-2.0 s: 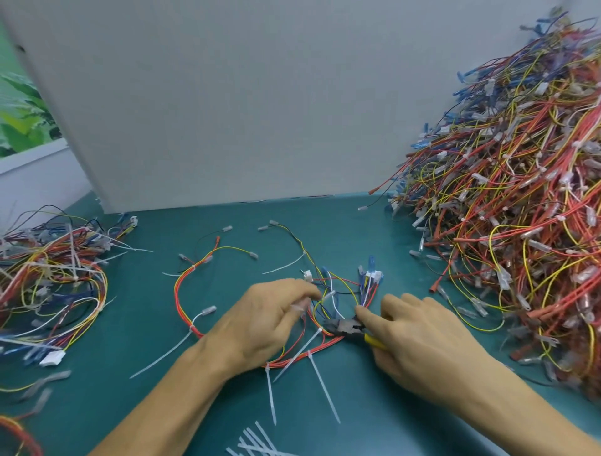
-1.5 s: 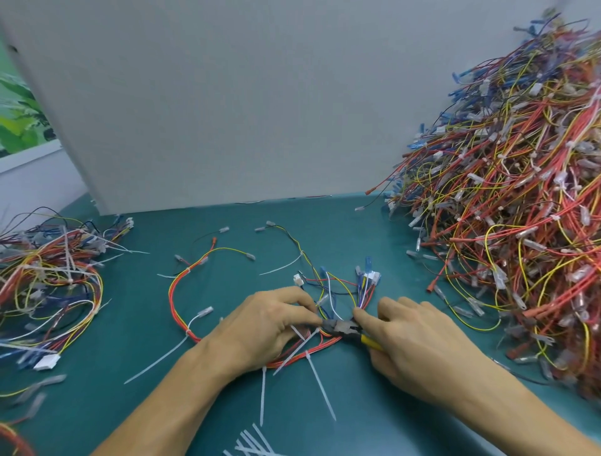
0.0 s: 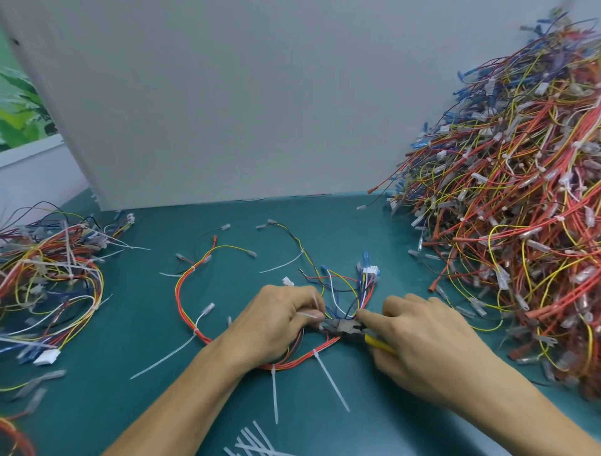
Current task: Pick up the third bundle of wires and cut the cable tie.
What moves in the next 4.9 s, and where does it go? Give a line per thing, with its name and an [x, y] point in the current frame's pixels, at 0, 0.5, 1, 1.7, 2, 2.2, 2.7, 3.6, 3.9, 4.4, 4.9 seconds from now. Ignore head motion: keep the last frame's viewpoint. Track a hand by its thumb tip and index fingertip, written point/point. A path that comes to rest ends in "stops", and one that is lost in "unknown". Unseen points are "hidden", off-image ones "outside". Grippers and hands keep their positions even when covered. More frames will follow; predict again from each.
red and yellow wire harness: [291, 363] [291, 363] [289, 363] [291, 364] [291, 363] [291, 363] [291, 363] [301, 354] [298, 357] stops
yellow-handled cutters: [362, 334] [357, 334] [358, 335] [358, 339] [358, 338] [360, 338] [363, 340] [365, 339] [363, 348] stops
bunch of white cable tie tails: [308, 316] [308, 315] [307, 314] [308, 317] [288, 273] [272, 285] [297, 338] [307, 315] stops
left hand: [316, 311]/[319, 318] [317, 312]/[318, 318] [317, 311]/[319, 318] [319, 314]/[320, 320] [301, 284]/[299, 291] [285, 273]/[283, 292] [318, 349]/[336, 335] [311, 320]/[315, 328] stops
right hand: [367, 338]/[362, 320] [385, 359]/[378, 336] [379, 358]/[380, 340] [368, 347]/[363, 332] [365, 333]/[359, 316] [366, 333]/[361, 319] [369, 336]/[362, 320] [370, 342]/[366, 321] [369, 349]/[365, 330] [368, 348]/[357, 325] [364, 349]/[343, 323]

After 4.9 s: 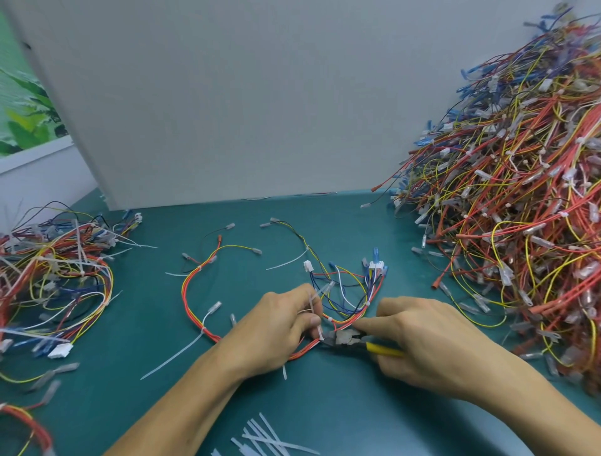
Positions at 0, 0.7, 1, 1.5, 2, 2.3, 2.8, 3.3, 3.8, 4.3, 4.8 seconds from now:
red and yellow wire harness: [300, 353] [300, 354] [300, 355] [301, 354] [290, 359] [290, 359] [306, 361] [311, 357] [304, 361] [301, 361] [299, 362]
yellow-handled cutters: [364, 343] [365, 344] [365, 344] [367, 345] [354, 343] [364, 339] [371, 338] [362, 341] [349, 355] [349, 358] [349, 362]
bunch of white cable tie tails: [310, 309] [310, 309] [310, 309] [306, 303] [256, 271] [243, 299] [280, 362] [291, 333] stops
left hand: [312, 313]/[317, 322] [312, 315]/[317, 322] [313, 315]/[318, 322] [311, 312]/[315, 318] [262, 257]/[279, 264] [273, 291]/[274, 288] [300, 376]/[311, 358] [302, 340]/[299, 342] [302, 336]/[296, 339] stops
right hand: [368, 344]/[346, 318] [370, 343]/[348, 321] [370, 342]/[348, 321] [373, 346]/[369, 331] [347, 351]/[344, 321] [357, 341]/[356, 318] [364, 339]/[368, 323] [357, 346]/[361, 326] [344, 366]/[351, 345] [347, 367]/[350, 346] [344, 368]/[353, 353]

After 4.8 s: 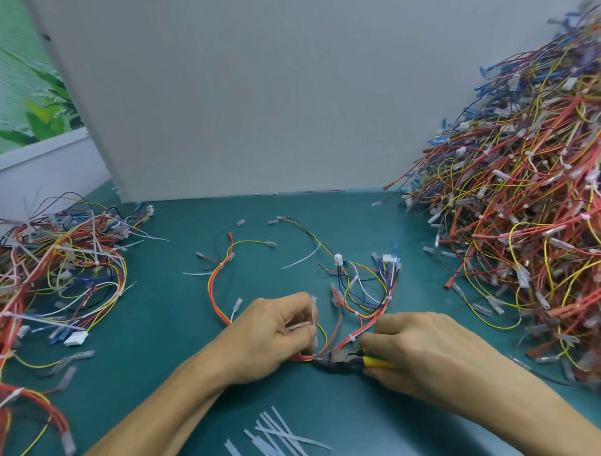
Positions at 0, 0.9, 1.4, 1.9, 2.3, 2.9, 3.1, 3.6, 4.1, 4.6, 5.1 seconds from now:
red and yellow wire harness: [312, 357] [338, 355] [314, 307] [316, 322] [321, 329] [340, 352] [340, 351] [332, 352] stops
yellow-handled cutters: [362, 359] [394, 339] [302, 346] [334, 307] [336, 310] [352, 293] [358, 320] [345, 347] [345, 346] [345, 347] [340, 351]
bunch of white cable tie tails: [302, 324] [199, 260] [181, 259] [251, 318] [266, 332] [282, 326] [280, 322] stops
left hand: [312, 330]/[311, 335] [221, 265]/[217, 254] [239, 268]/[229, 263] [269, 322]/[291, 308] [297, 332]/[301, 325] [301, 339]/[301, 341] [302, 330]/[296, 337] stops
right hand: [357, 364]/[366, 350] [388, 347]/[376, 324] [307, 345]/[301, 329] [334, 324]/[329, 310] [334, 326]/[330, 319] [351, 308]/[356, 302] [368, 327]/[373, 322] [355, 348]/[344, 331] [359, 355]/[347, 342] [357, 356]/[348, 345] [361, 358]/[356, 350]

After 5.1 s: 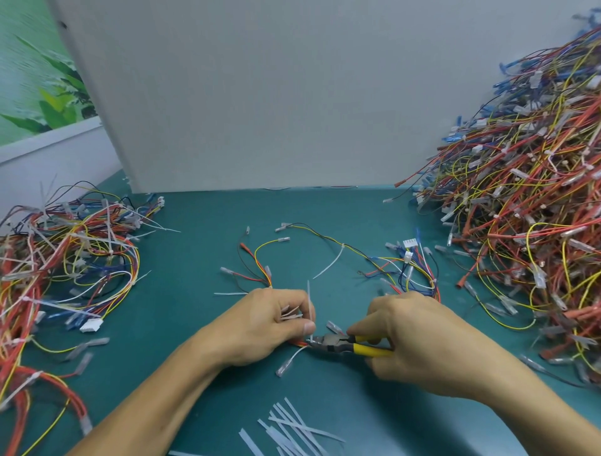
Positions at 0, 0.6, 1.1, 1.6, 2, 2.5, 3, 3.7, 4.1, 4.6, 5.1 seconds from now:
red and yellow wire harness: [343, 350] [341, 353] [343, 352] [337, 345] [361, 351] [365, 359] [372, 348] [375, 369] [375, 386] [373, 393] [372, 393]
yellow-handled cutters: [353, 346] [353, 351] [344, 283] [287, 259] [324, 267] [318, 276] [344, 296] [329, 301] [330, 315] [326, 324] [324, 323]
bunch of white cable tie tails: [292, 314] [298, 306] [204, 259] [225, 257] [246, 269] [269, 283] [273, 281] [272, 285] stops
left hand: [312, 323]/[308, 329] [310, 310]/[307, 325] [221, 272]/[219, 259] [262, 253]/[253, 279] [266, 291]/[278, 271] [282, 287]/[287, 298] [283, 294]/[285, 303] [287, 303]/[286, 310] [288, 307]/[287, 312] [288, 307]/[288, 311] [286, 303]/[283, 311]
right hand: [374, 354]/[369, 346] [373, 357]/[373, 346] [344, 292]/[348, 298] [276, 288]/[282, 283] [307, 294]/[304, 288] [304, 299]/[303, 302] [365, 291]/[341, 287] [361, 293]/[359, 295] [359, 308]/[353, 310] [348, 316]/[338, 316] [348, 313]/[338, 315]

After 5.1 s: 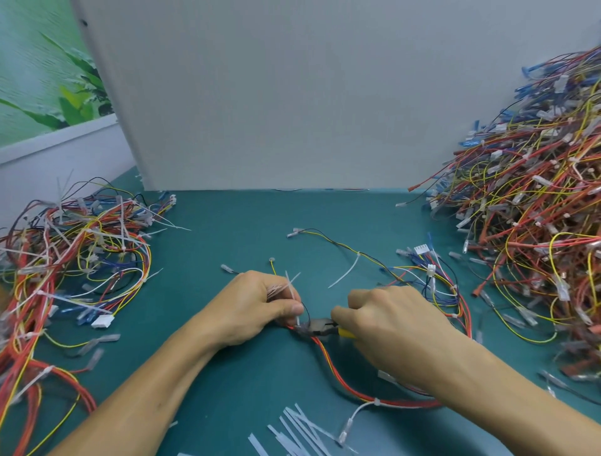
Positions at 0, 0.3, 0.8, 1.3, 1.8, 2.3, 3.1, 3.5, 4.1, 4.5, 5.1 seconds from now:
red and yellow wire harness: [385, 402] [369, 367] [371, 375] [375, 410] [377, 418] [368, 422] [368, 425] [369, 425] [370, 426] [371, 427] [356, 415]
yellow-handled cutters: [336, 328] [349, 266] [350, 245] [366, 248] [348, 276] [367, 269] [364, 314] [364, 316] [361, 316] [358, 314] [368, 403]
bunch of white cable tie tails: [283, 288] [245, 250] [248, 243] [316, 307] [319, 334] [305, 278] [304, 282] [306, 284] [303, 280] [298, 274] [262, 240]
left hand: [297, 306]/[295, 314] [263, 254]/[261, 270] [264, 252]/[281, 252] [305, 272]/[329, 259] [337, 290]/[335, 290] [316, 285]/[315, 292] [317, 290]/[314, 295] [321, 294]/[316, 299] [317, 292]/[313, 298] [312, 286]/[312, 293] [270, 250]/[289, 249]
right hand: [360, 319]/[351, 320] [356, 271]/[349, 261] [362, 250]/[363, 250] [347, 270]/[349, 260] [336, 305]/[329, 294] [376, 285]/[374, 279] [381, 315]/[375, 311] [377, 314]/[375, 316] [376, 312]/[374, 312] [371, 311]/[369, 310] [373, 443]/[375, 402]

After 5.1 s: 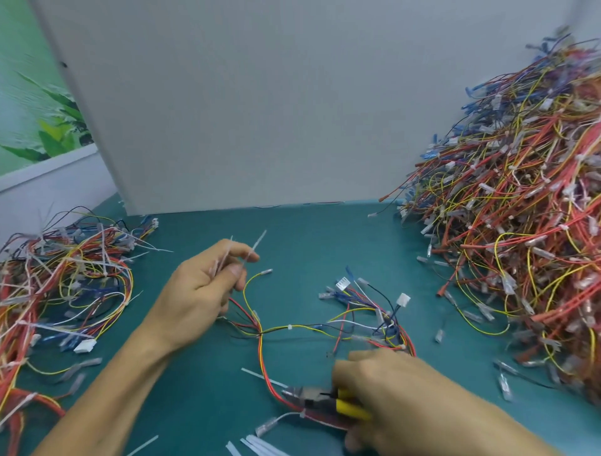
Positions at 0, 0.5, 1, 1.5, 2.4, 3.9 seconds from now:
red and yellow wire harness: [324, 414] [310, 334] [331, 338] [318, 347] [298, 235] [312, 301]
yellow-handled cutters: [336, 402] [315, 315] [395, 230] [371, 268] [419, 233] [401, 217]
bunch of white cable tie tails: [235, 258] [312, 403] [285, 389] [285, 389] hidden hidden
left hand: [241, 267]/[258, 264] [296, 393]/[295, 384] [280, 279]/[248, 308] [259, 279]/[255, 290] [200, 225]/[198, 222] [265, 235]/[272, 227]
right hand: [341, 439]/[342, 401] [307, 339]/[325, 321] [388, 240]/[396, 244] [379, 277]/[384, 275] [404, 209]/[412, 211] [371, 194]/[377, 200]

